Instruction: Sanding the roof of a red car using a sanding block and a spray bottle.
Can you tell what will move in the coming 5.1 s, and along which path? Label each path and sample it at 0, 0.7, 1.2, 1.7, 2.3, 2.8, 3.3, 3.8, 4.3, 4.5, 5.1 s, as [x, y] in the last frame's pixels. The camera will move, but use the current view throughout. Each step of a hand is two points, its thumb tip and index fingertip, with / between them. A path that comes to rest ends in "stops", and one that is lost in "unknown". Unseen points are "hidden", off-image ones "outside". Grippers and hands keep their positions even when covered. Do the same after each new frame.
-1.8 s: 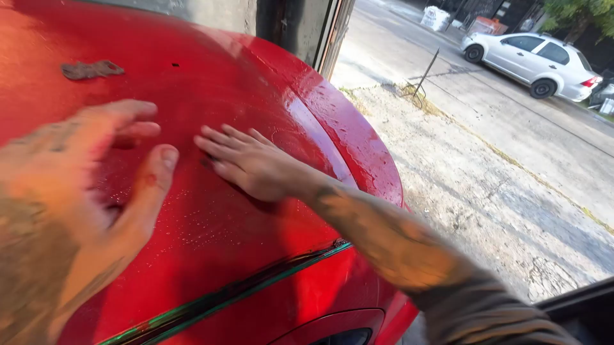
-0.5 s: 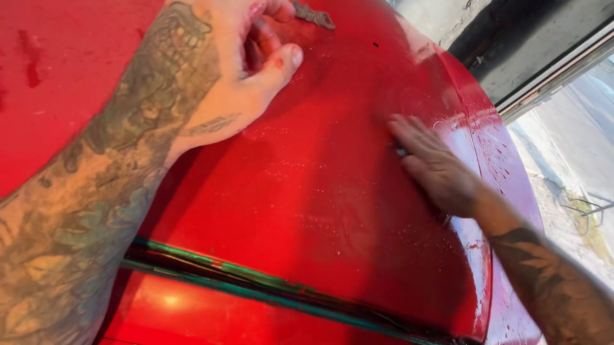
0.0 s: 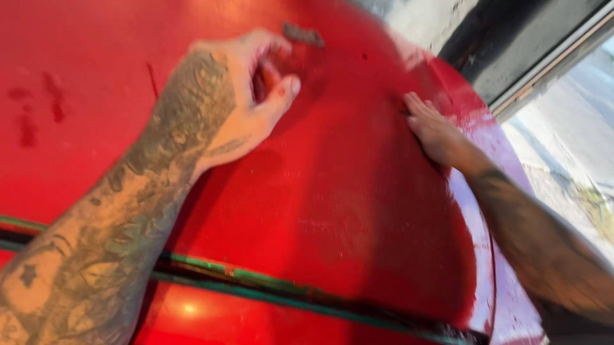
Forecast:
dark sanding block wrapped in sandpaper: [411, 115] [421, 128] [410, 135] [397, 144] [382, 156] [385, 158] [396, 97] [366, 97] [324, 98] [386, 131] [327, 93]
left hand: [289, 78]/[281, 48] [300, 82]/[290, 56] [295, 80]/[283, 45] [278, 61]/[260, 27] [281, 75]/[270, 52] [270, 78]/[261, 60] [272, 73]/[262, 55] [252, 58]/[242, 44] [216, 65]/[207, 53] [231, 52]/[221, 40] [214, 52]/[200, 41]
right hand: [408, 121]/[402, 97] [417, 147]/[412, 122] [380, 90]/[374, 68] [395, 131]/[412, 121] [368, 169]/[394, 142] [365, 168]/[390, 139] [390, 104]/[393, 88] [362, 80]/[361, 72] [310, 105]/[312, 69] [376, 140]/[371, 101] [318, 105]/[314, 71]

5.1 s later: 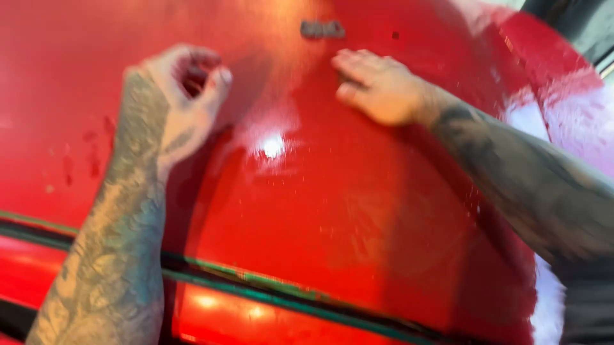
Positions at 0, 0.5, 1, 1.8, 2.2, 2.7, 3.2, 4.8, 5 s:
dark sanding block wrapped in sandpaper: [353, 82] [353, 148] [389, 57] [380, 46] [364, 44] hidden hidden hidden hidden
left hand: [224, 73]/[215, 64] [232, 73]/[224, 65] [234, 73]/[226, 65] [236, 74]/[228, 65] [235, 74]/[227, 65] [243, 70]/[233, 58] [251, 77]/[238, 62] [246, 76]/[235, 62] [242, 76]/[233, 65]
right hand: [343, 97]/[338, 63] [349, 149]/[330, 103] [380, 64]/[381, 36] [369, 51]/[374, 26] [345, 58]/[343, 31] [340, 126]/[330, 109] [356, 118]/[339, 83] [462, 77]/[450, 58] [440, 86]/[430, 57]

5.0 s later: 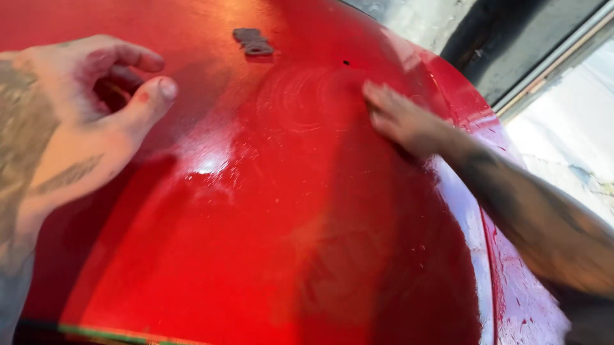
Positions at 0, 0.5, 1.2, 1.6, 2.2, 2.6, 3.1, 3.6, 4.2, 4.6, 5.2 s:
dark sanding block wrapped in sandpaper: hidden hidden hidden hidden hidden hidden [388, 123] [371, 121] [351, 120] hidden hidden
left hand: [173, 87]/[162, 72] [193, 104]/[182, 85] [215, 119]/[200, 94] [213, 121]/[195, 92] [213, 131]/[196, 104] [211, 134]/[194, 105] [201, 139]/[187, 110] [203, 123]/[186, 97] [205, 123]/[176, 101] [200, 121]/[172, 111] [198, 128]/[165, 123]
right hand: [381, 115]/[372, 87] [402, 101]/[400, 80] [368, 99]/[365, 74] [351, 90]/[347, 63] [317, 75]/[314, 54] [330, 82]/[328, 60] [386, 126]/[375, 97] [393, 90]/[390, 74] [347, 114]/[337, 82] [337, 99]/[329, 68] [309, 74]/[304, 53]

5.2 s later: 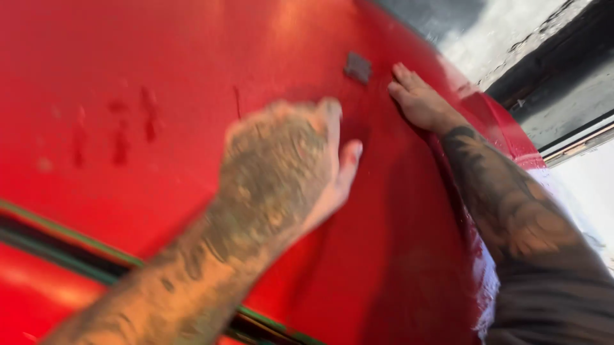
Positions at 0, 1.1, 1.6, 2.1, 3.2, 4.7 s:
left hand: [354, 153]/[322, 140] [314, 124]/[296, 108] [321, 118]/[305, 96] [345, 136]/[318, 105] [351, 132]/[324, 104] [324, 137]/[307, 110]
right hand: [395, 103]/[394, 81] [469, 133]/[471, 114] [478, 169]/[471, 139] [448, 124]/[443, 100] [414, 124]/[403, 102] [448, 159]/[445, 130]

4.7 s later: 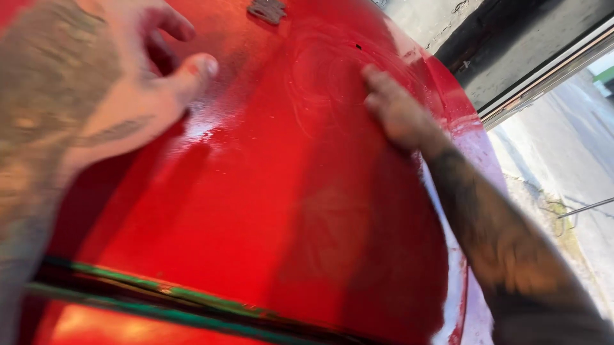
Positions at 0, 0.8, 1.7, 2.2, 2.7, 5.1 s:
left hand: [205, 66]/[182, 39] [172, 52]/[144, 31] [249, 70]/[221, 24] [221, 26]/outside [214, 19]/outside [277, 160]/[292, 97]
right hand: [370, 98]/[366, 70] [394, 166]/[388, 127] [360, 112]/[368, 87] [278, 113]/[275, 108] [295, 128]/[286, 93] unknown

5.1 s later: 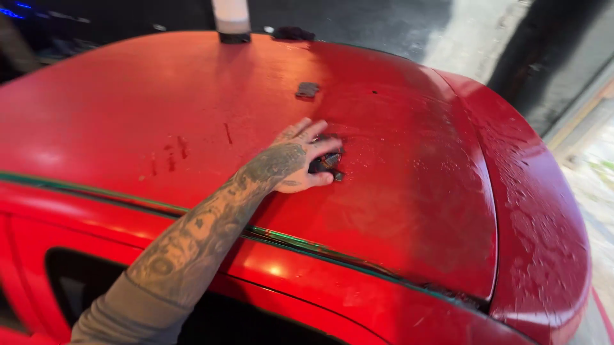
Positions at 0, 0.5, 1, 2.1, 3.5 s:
dark sanding block wrapped in sandpaper: [327, 163] [329, 151] [314, 144] [344, 164] [428, 184]
left hand: [329, 175]/[332, 137] [319, 170]/[314, 163] [320, 152]/[305, 127] [352, 168]/[339, 144] [439, 192]/[432, 167]

